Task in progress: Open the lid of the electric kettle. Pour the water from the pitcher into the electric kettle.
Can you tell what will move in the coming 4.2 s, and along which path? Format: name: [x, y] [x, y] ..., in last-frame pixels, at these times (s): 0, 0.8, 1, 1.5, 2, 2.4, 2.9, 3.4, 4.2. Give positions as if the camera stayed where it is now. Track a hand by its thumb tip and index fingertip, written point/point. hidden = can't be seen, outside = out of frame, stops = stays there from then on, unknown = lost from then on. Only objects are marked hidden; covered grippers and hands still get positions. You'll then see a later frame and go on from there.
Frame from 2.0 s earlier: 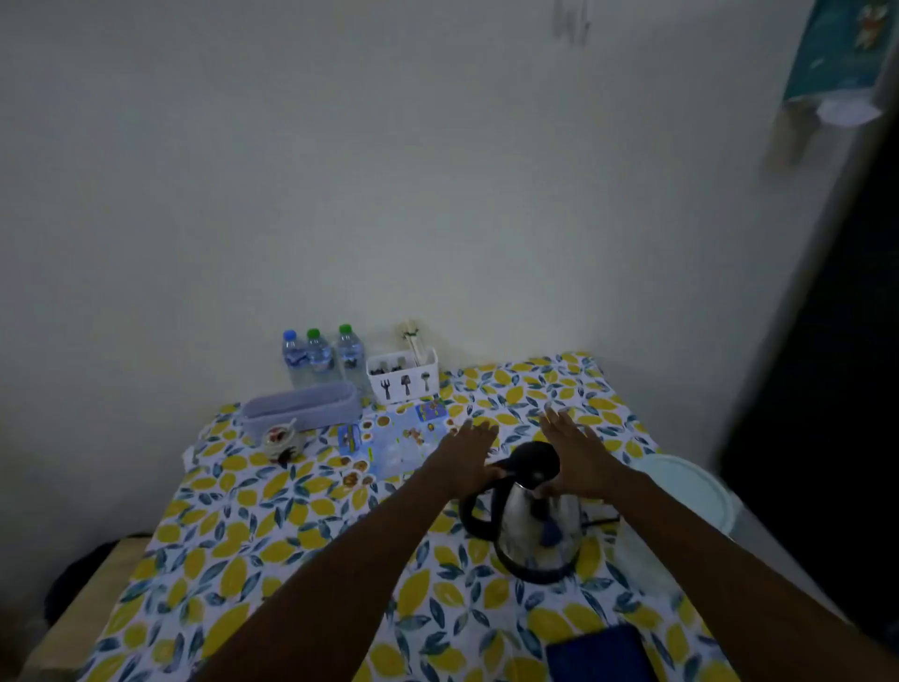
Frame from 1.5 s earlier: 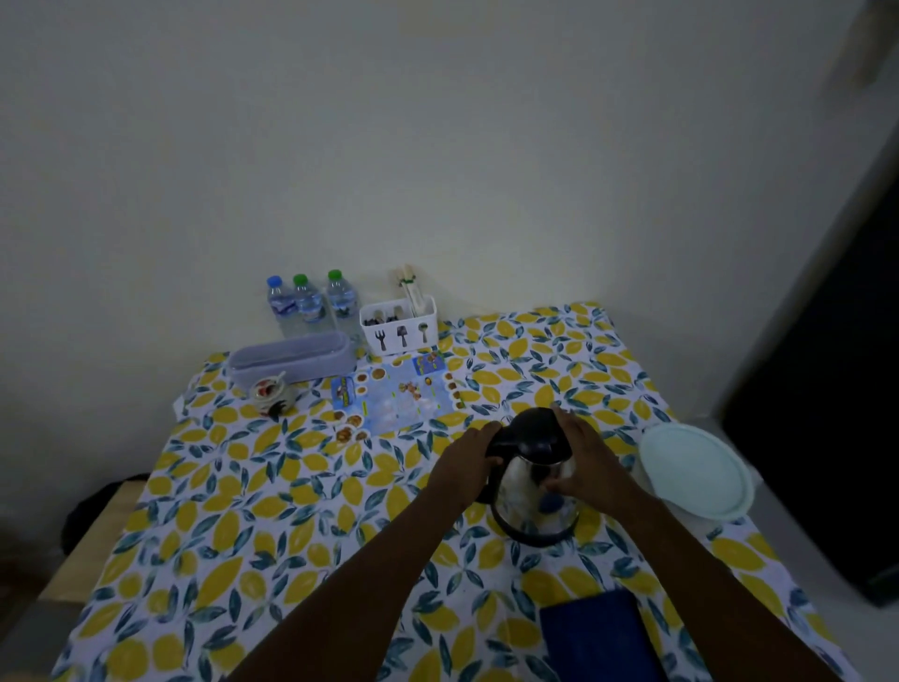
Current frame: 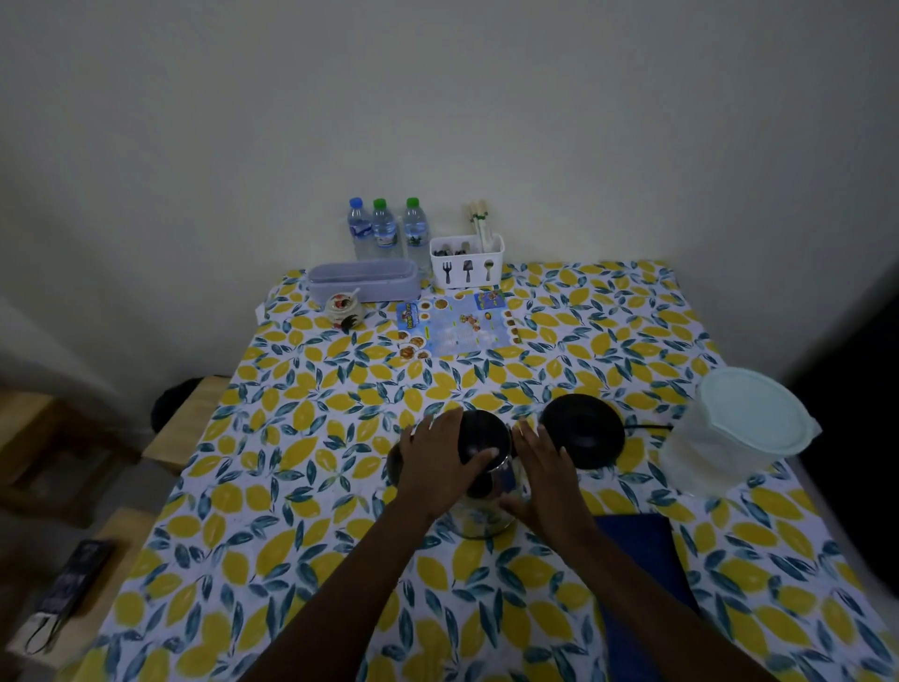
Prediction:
translucent pitcher with pale green lid: [730, 433] [730, 433] [730, 433] [730, 433] [730, 433] [730, 433] [728, 428] [729, 442] [589, 435]
left hand: [492, 446]/[460, 408] [387, 432]/[402, 423] [403, 434]/[384, 415] [529, 469]/[515, 418] [734, 463]/[731, 419] [803, 437]/[775, 393] [766, 465]/[778, 405] [740, 484]/[777, 423] [608, 471]/[606, 384]
right hand: [490, 496]/[517, 424] [496, 502]/[512, 436] [494, 498]/[512, 435] [565, 516]/[605, 459] [790, 506]/[839, 470] [824, 414]/[812, 408] [795, 401]/[782, 440] [797, 428]/[794, 460] [624, 374]/[635, 401]

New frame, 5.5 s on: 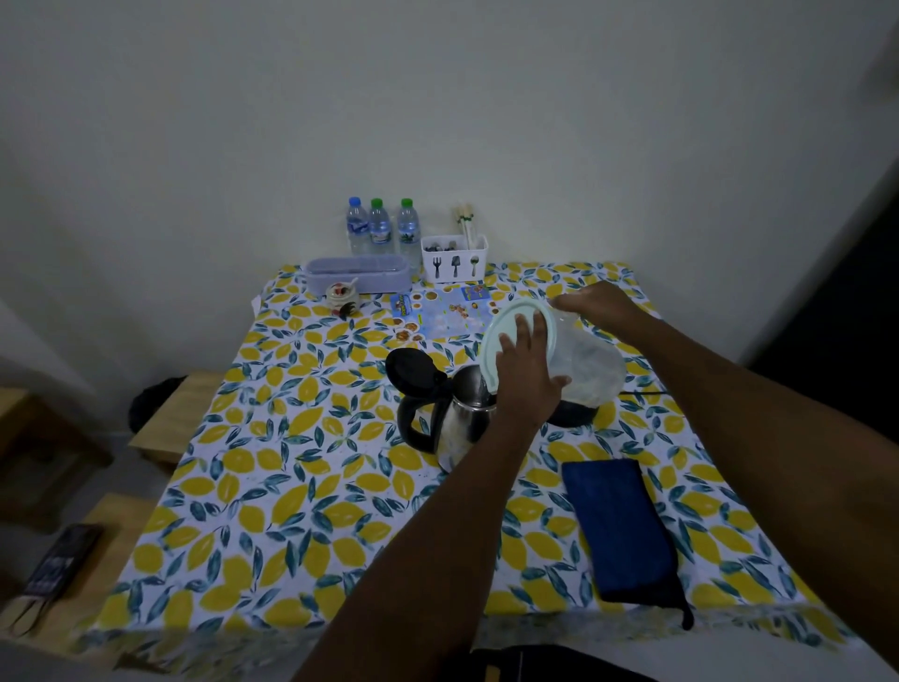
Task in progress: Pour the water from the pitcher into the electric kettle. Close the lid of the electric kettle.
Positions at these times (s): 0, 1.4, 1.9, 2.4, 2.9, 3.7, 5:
translucent pitcher with pale green lid: [556, 356] [556, 362] [579, 371] [668, 382] [687, 376] stops
left hand: [568, 381]/[535, 319] [569, 386]/[538, 322] [597, 395]/[597, 327] [681, 396]/[697, 344] [702, 398]/[713, 355] [629, 394]/[627, 371] [495, 395]/[493, 369]
right hand: [550, 303]/[583, 312] [553, 306]/[585, 320] [611, 322]/[619, 341] [712, 347]/[714, 363] [737, 352]/[720, 372] [664, 400]/[685, 367] [490, 431]/[517, 382]

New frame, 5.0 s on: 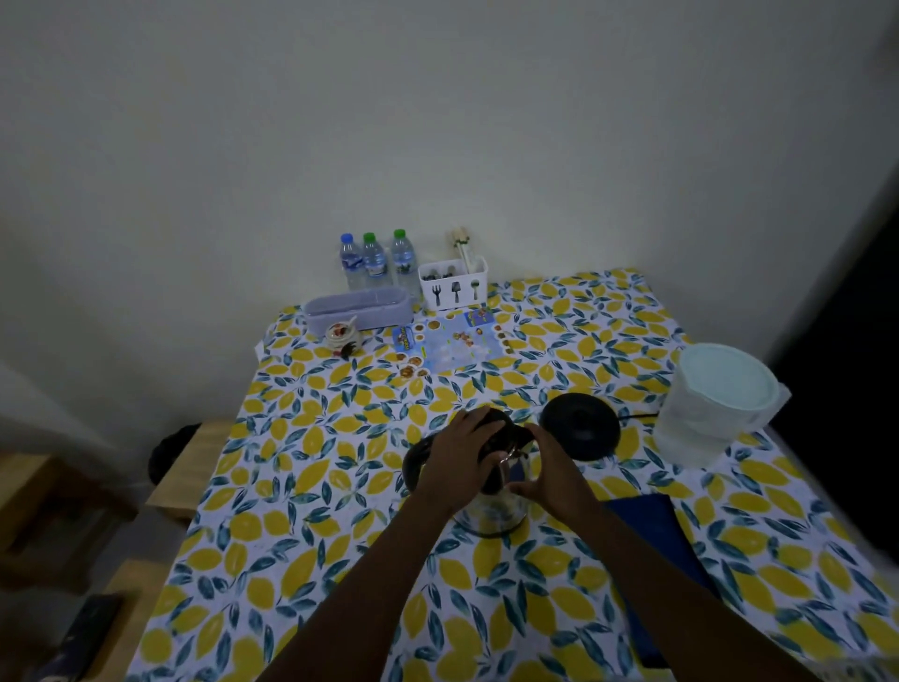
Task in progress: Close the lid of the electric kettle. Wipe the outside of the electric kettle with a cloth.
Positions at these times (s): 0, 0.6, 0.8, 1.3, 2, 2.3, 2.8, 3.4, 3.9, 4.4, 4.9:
dark blue cloth: [660, 570] [660, 570] [660, 570] [660, 570] [597, 460] [490, 435] [484, 454] [530, 452] [498, 488] [487, 493] [516, 490]
left hand: [502, 448]/[498, 417] [509, 447]/[510, 423] [539, 453]/[543, 433] [602, 532]/[607, 507] [523, 430]/[525, 414] [464, 438]/[453, 440] [455, 443]/[452, 434] [457, 443]/[451, 429] [457, 449]/[454, 426] [454, 449]/[455, 426] [449, 450]/[450, 425]
right hand: [501, 485]/[526, 426] [520, 489]/[539, 426] [554, 498]/[573, 438] [616, 576]/[624, 542] [596, 442]/[591, 410] [481, 412]/[472, 391] [465, 419]/[469, 412] [513, 420]/[503, 429] [506, 471]/[529, 465] [466, 487]/[510, 481] [528, 452]/[517, 454]

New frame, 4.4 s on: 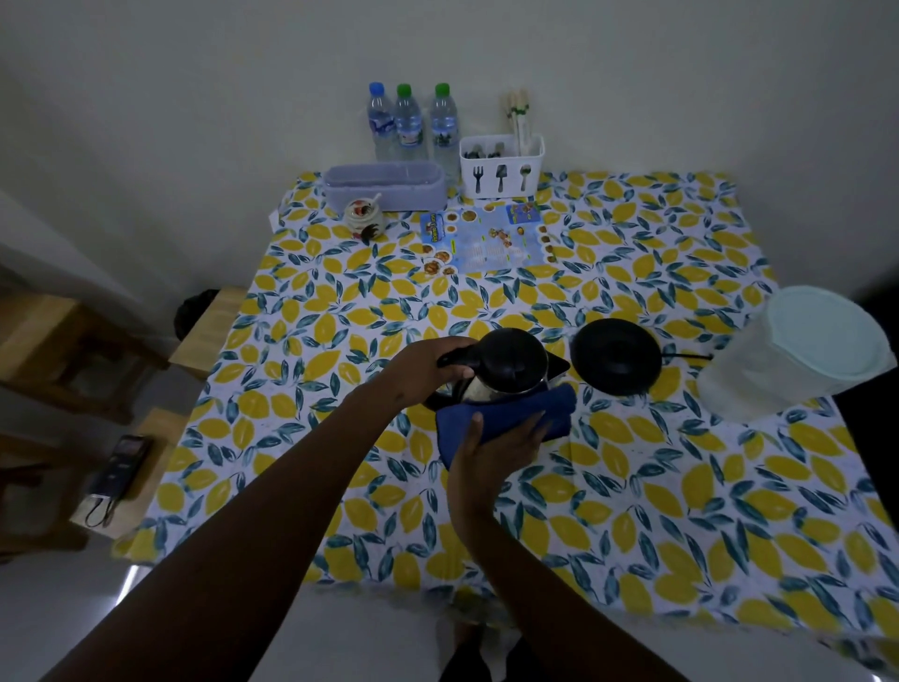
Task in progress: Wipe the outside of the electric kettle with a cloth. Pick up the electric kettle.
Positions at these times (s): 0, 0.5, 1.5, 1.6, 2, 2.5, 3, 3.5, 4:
steel electric kettle with black lid and handle: [506, 388] [502, 389] [505, 387] [505, 387] [506, 389] [506, 389] [504, 392] [533, 365] [636, 324]
dark blue cloth: [503, 420] [534, 419] [527, 435] [534, 438] [644, 481] [666, 525] stops
left hand: [473, 370]/[478, 343] [468, 369]/[472, 341] [470, 369]/[470, 341] [470, 369]/[467, 342] [560, 434]/[563, 397] [584, 484]/[587, 448] [471, 392]/[470, 365] [490, 341]/[492, 317] [600, 291]/[600, 267]
right hand: [481, 411]/[530, 410] [556, 382]/[542, 380] [553, 404]/[547, 399] [561, 406]/[550, 404] [636, 458]/[641, 449] [622, 499]/[649, 487] [514, 416]/[538, 344] [536, 377]/[566, 303] [643, 323]/[678, 253]

